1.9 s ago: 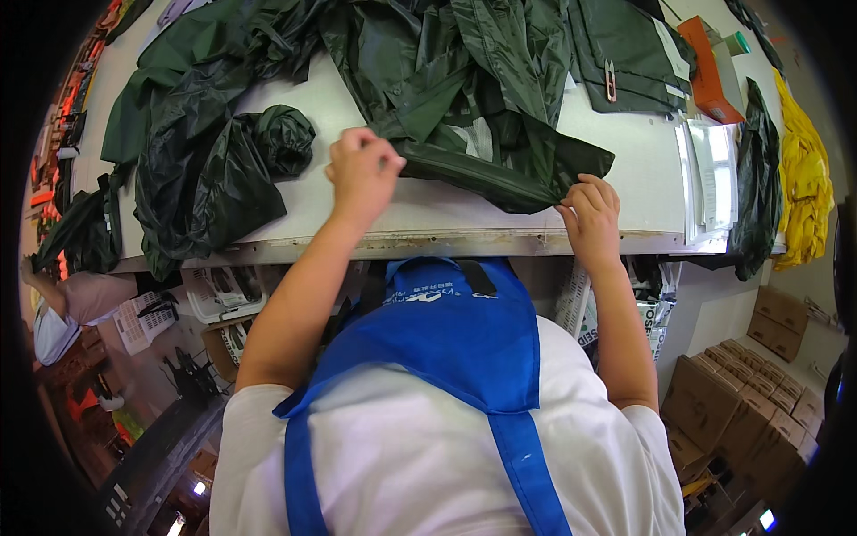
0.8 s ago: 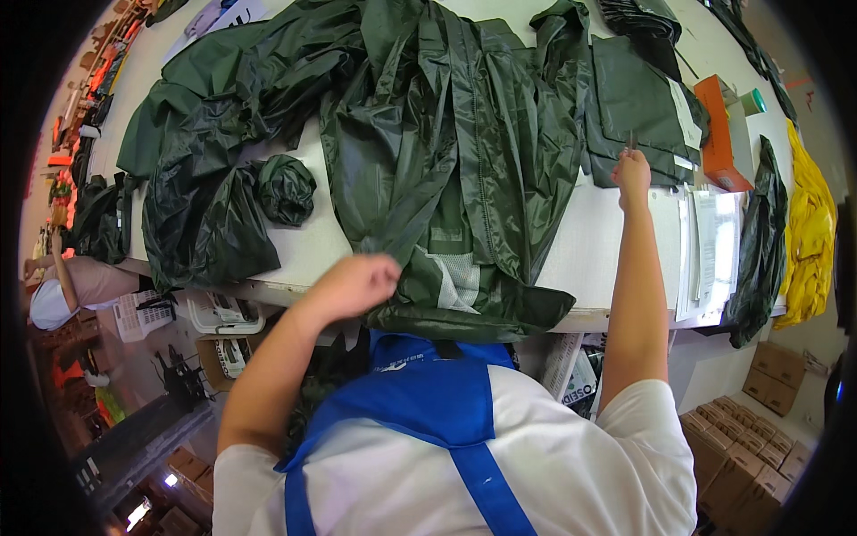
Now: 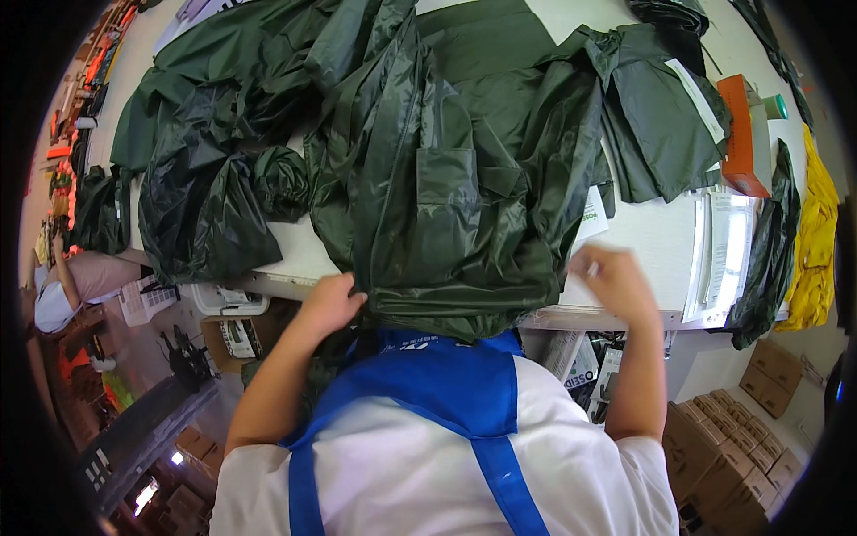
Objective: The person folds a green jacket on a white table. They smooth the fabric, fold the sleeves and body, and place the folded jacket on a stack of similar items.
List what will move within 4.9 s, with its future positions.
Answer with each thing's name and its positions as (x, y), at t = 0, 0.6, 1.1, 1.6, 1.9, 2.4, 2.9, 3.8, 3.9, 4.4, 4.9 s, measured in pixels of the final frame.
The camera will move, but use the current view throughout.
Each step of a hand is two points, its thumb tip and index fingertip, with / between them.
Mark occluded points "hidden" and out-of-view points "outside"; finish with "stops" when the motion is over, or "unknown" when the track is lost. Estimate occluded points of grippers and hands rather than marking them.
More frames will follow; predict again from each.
dark green jacket: (455, 181) (469, 179) (458, 175) (462, 179) (454, 181) (454, 154) (454, 155) (476, 161) (470, 158) (468, 160) (478, 162)
small metal thread snips: (573, 137) (538, 148) (622, 211) (560, 284) (566, 301) (561, 215) (551, 142) (606, 364) (623, 363) (641, 327) (655, 349)
left hand: (362, 298)/(354, 287) (455, 137)/(437, 105) (338, 179)/(330, 183) (403, 220)/(420, 214) (390, 240)/(391, 248) (457, 244)/(471, 227) (447, 103)/(478, 103) (529, 205)/(556, 209) (522, 200)/(548, 209) (509, 182)/(555, 188) (534, 217)/(564, 215)
right hand: (571, 273)/(578, 262) (536, 164)/(544, 153) (586, 194)/(588, 186) (551, 253)/(554, 244) (554, 259)/(555, 254) (512, 244)/(498, 231) (530, 146)/(528, 116) (591, 244)/(601, 241) (593, 246)/(601, 250) (601, 265)/(643, 252) (599, 275)/(635, 257)

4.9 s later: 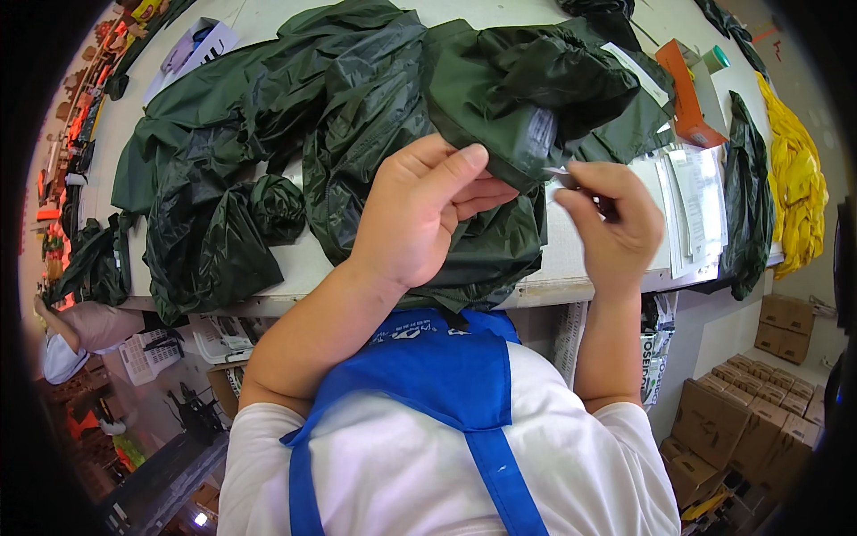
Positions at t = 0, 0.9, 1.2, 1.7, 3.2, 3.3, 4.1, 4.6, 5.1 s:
dark green jacket: (428, 121) (432, 134) (434, 138) (413, 126) (402, 152) (399, 157) (425, 170) (442, 161) (449, 160)
small metal thread snips: (584, 192) (657, 173) (567, 170) (516, 222) (590, 142) (586, 145) (582, 124) (503, 240) (498, 227)
left hand: (475, 148)/(500, 147) (500, 172)/(512, 169) (505, 232)/(509, 169) (436, 184)/(435, 132) (429, 276)/(427, 266) (431, 289)/(432, 281) (430, 302)/(425, 298) (458, 293)/(453, 285) (470, 293)/(468, 284)
right hand: (547, 195)/(569, 169) (645, 179)/(629, 142) (533, 200)/(534, 169) (485, 222)/(510, 203) (535, 156)/(555, 159) (536, 155)/(551, 154) (589, 128)/(574, 121) (518, 250)/(518, 222) (516, 241)/(520, 220)

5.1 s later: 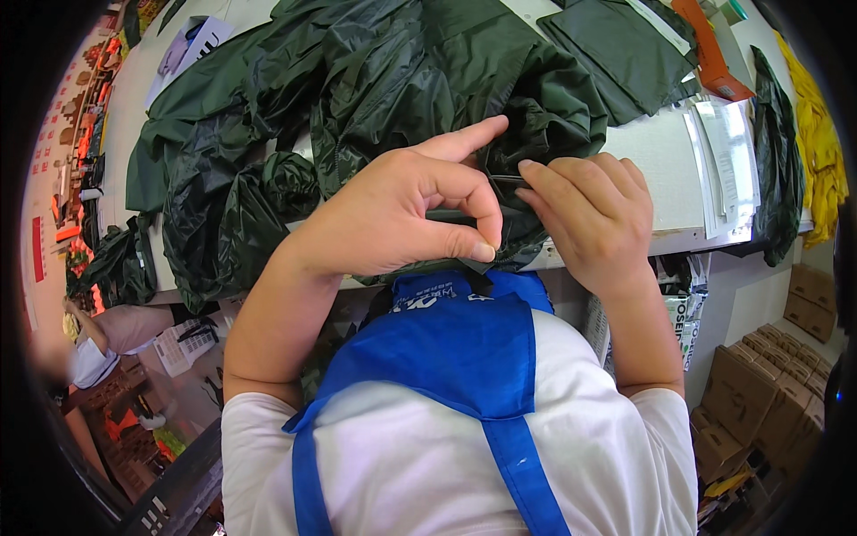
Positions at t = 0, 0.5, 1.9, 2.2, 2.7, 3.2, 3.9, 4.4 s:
dark green jacket: (449, 107) (431, 123) (448, 150) (452, 137) (408, 109) (387, 126) (336, 176) (347, 173)
small metal thread snips: (516, 180) hidden hidden hidden hidden (474, 128) (448, 224) (397, 247)
left hand: (484, 255)/(482, 245) (429, 284)/(434, 270) (412, 292)/(417, 279) (299, 211)/(317, 194) (372, 209)/(362, 175) (316, 213)/(332, 165) (324, 274)/(325, 236) (334, 271)/(336, 241)
right hand: (537, 195)/(539, 170) (663, 86)/(655, 69) (537, 119)/(535, 95) (450, 225)/(436, 219) (422, 106)/(384, 127) (432, 149)/(422, 135) (427, 242)/(408, 186) (402, 272)/(387, 223)

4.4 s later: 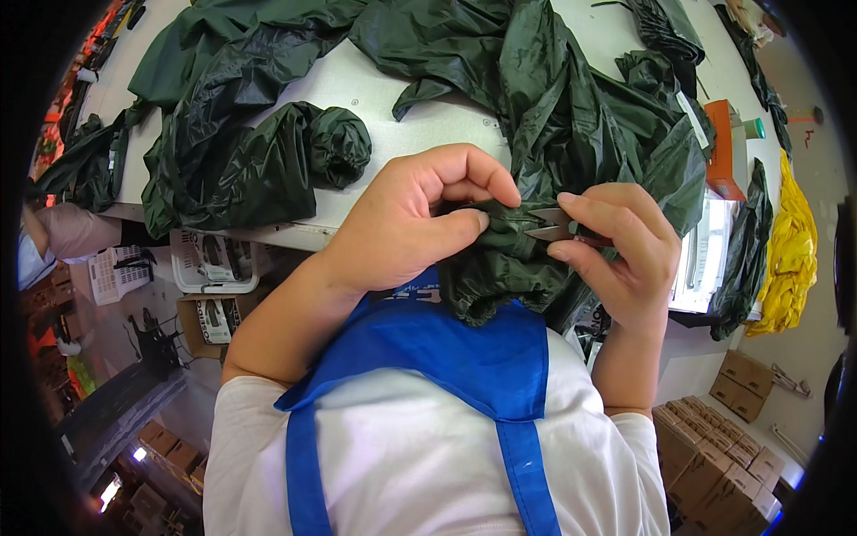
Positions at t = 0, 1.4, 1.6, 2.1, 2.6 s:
small metal thread snips: (565, 226) (613, 230) (554, 254) (558, 244) (562, 237)
left hand: (481, 228)/(506, 199) (492, 227)/(520, 199) (502, 220)/(525, 194) (496, 216)/(522, 194) (519, 270)/(527, 271)
right hand: (552, 250)/(571, 204) (564, 244)/(590, 175) (557, 229)/(543, 212) (786, 282)/(793, 251) (520, 274)/(519, 213)

